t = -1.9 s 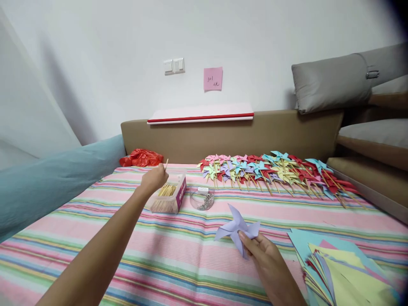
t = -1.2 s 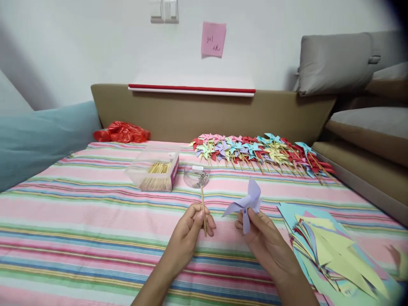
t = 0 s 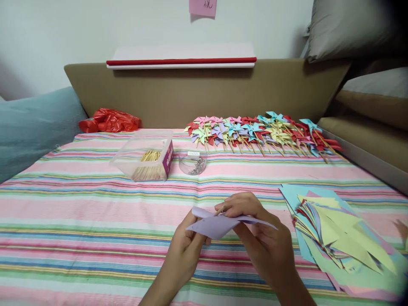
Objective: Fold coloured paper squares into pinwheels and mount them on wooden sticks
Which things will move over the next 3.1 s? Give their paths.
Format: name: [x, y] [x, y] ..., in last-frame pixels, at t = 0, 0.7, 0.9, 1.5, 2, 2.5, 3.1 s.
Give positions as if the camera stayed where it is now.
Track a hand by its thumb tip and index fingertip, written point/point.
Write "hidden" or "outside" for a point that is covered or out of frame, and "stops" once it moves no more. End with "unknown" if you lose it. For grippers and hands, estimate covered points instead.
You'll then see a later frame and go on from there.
purple paper pinwheel: [220, 223] [223, 221] [223, 220] [231, 192] [229, 190] [223, 194] [219, 202]
wooden stick: hidden hidden hidden [216, 214] [217, 216] [215, 220] [210, 237]
left hand: [210, 220]/[212, 235] [208, 220]/[213, 231] [206, 220]/[211, 227] [213, 219]/[218, 222] [215, 219]/[218, 230] [215, 218]/[223, 222] [215, 221]/[219, 240]
right hand: [231, 217]/[226, 218] [232, 216]/[226, 217] [231, 216]/[227, 217] [233, 196]/[230, 191] [230, 194]/[229, 183] [226, 199]/[224, 191] [222, 202]/[220, 195]

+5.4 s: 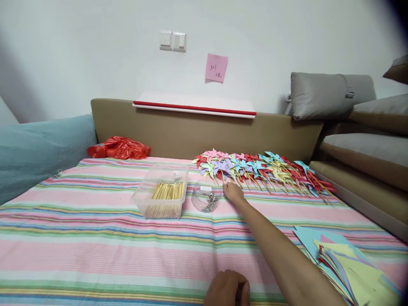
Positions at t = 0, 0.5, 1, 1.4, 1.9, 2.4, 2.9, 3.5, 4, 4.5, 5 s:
yellow paper square: [367, 283] [367, 283] [367, 283] [367, 283] [367, 283] [397, 300] [394, 293] outside [380, 239] outside outside
purple paper square: hidden hidden hidden hidden hidden hidden hidden outside [354, 259] [387, 272] outside
right hand: [223, 188]/[225, 186] [296, 228]/[297, 229] [351, 293]/[332, 251] [364, 292]/[345, 259] [371, 299]/[351, 268] outside/[351, 267] [393, 298]/[358, 274] outside outside/[392, 228] outside outside

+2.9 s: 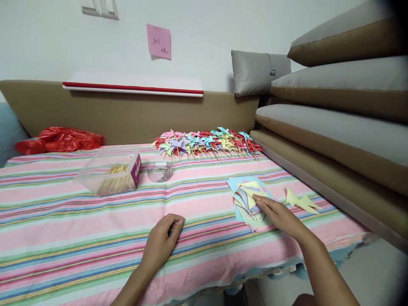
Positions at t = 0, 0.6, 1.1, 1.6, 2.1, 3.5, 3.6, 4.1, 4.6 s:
yellow paper square: [257, 200] [274, 175] [253, 172] [258, 175] [275, 172] [173, 213] [172, 212] stops
purple paper square: hidden [268, 189] [245, 189] [253, 190] [268, 193] [244, 237] [244, 237] [247, 233] [248, 198]
left hand: [182, 222]/[184, 225] [182, 222]/[184, 226] [182, 224]/[185, 228] [182, 224]/[185, 229] [183, 225]/[185, 229] [173, 214]/[178, 211] [172, 213]/[178, 210] [173, 212]/[177, 209] [169, 211]/[175, 208]
right hand: [257, 203]/[250, 198] [292, 179]/[286, 171] [268, 176]/[264, 166] [273, 176]/[272, 165] [285, 176]/[283, 163] [211, 206]/[208, 197] [230, 209]/[226, 203] [242, 220]/[234, 212] [250, 205]/[252, 205]

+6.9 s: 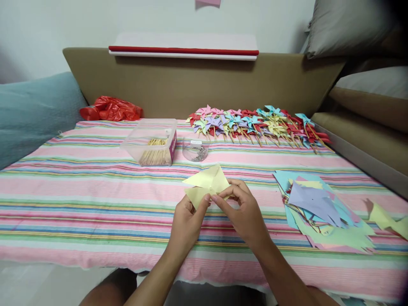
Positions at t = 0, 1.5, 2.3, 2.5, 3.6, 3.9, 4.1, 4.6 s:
yellow paper square: [207, 184] [197, 186] [205, 187] [205, 187] [210, 188] [213, 194] [216, 198] [223, 186]
left hand: [211, 195]/[212, 195] [197, 186]/[198, 190] [206, 190]/[204, 199] [207, 191]/[204, 200] [210, 194]/[206, 203] [213, 198]/[209, 199] [215, 202]/[209, 196] [221, 202]/[217, 193]
right hand: [214, 195]/[217, 200] [213, 199]/[223, 185] [210, 195]/[211, 198] [211, 196]/[212, 198] [213, 197]/[217, 182] [216, 198]/[212, 194] [215, 201]/[211, 199] [222, 188]/[218, 181]

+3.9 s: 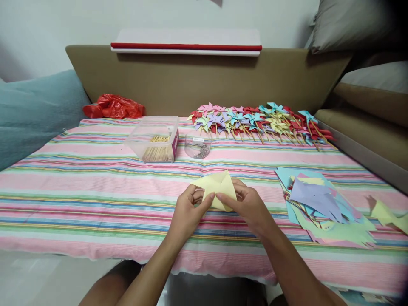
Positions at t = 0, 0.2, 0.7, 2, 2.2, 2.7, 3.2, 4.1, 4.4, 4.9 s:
yellow paper square: [215, 189] [218, 192] [225, 181] [201, 181] [203, 181] [208, 183] [210, 183] [221, 196] [221, 191] [222, 182]
left hand: [216, 193]/[211, 194] [217, 196]/[211, 191] [223, 196]/[219, 188] [199, 180]/[199, 186] [202, 182]/[202, 187] [209, 187]/[208, 192] [211, 188]/[209, 193] [219, 197]/[213, 203] [216, 192]/[215, 192] [225, 191]/[223, 185]
right hand: [218, 193]/[214, 189] [217, 196]/[213, 194] [224, 183]/[220, 177] [210, 196]/[209, 195] [213, 192]/[211, 195] [214, 190]/[216, 196] [214, 190]/[218, 196] [220, 196]/[216, 194] [221, 191]/[219, 190] [227, 183]/[220, 181]

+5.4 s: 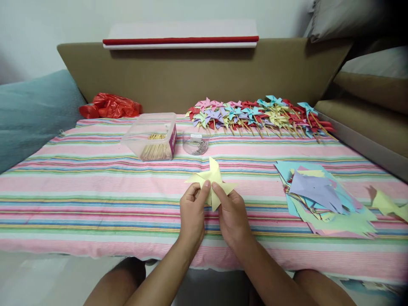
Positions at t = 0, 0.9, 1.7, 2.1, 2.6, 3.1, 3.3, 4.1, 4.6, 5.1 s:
yellow paper square: [211, 181] [200, 179] [206, 179] [208, 179] [195, 166] [204, 181] [195, 174] [178, 160] [196, 160] [210, 162]
left hand: [210, 183]/[210, 190] [199, 176]/[197, 182] [204, 180]/[204, 191] [207, 182]/[206, 191] [193, 168]/[193, 177] [198, 177]/[196, 190] [189, 171]/[187, 185] [176, 159]/[180, 167] [195, 158]/[197, 162] [209, 161]/[209, 167]
right hand: [214, 182]/[210, 181] [208, 194]/[204, 197] [212, 185]/[212, 188] [212, 185]/[212, 189] [239, 164]/[233, 167] [193, 138]/[195, 139] [191, 143]/[193, 142] [196, 136]/[199, 138] [243, 183]/[241, 180] [240, 194]/[236, 181]

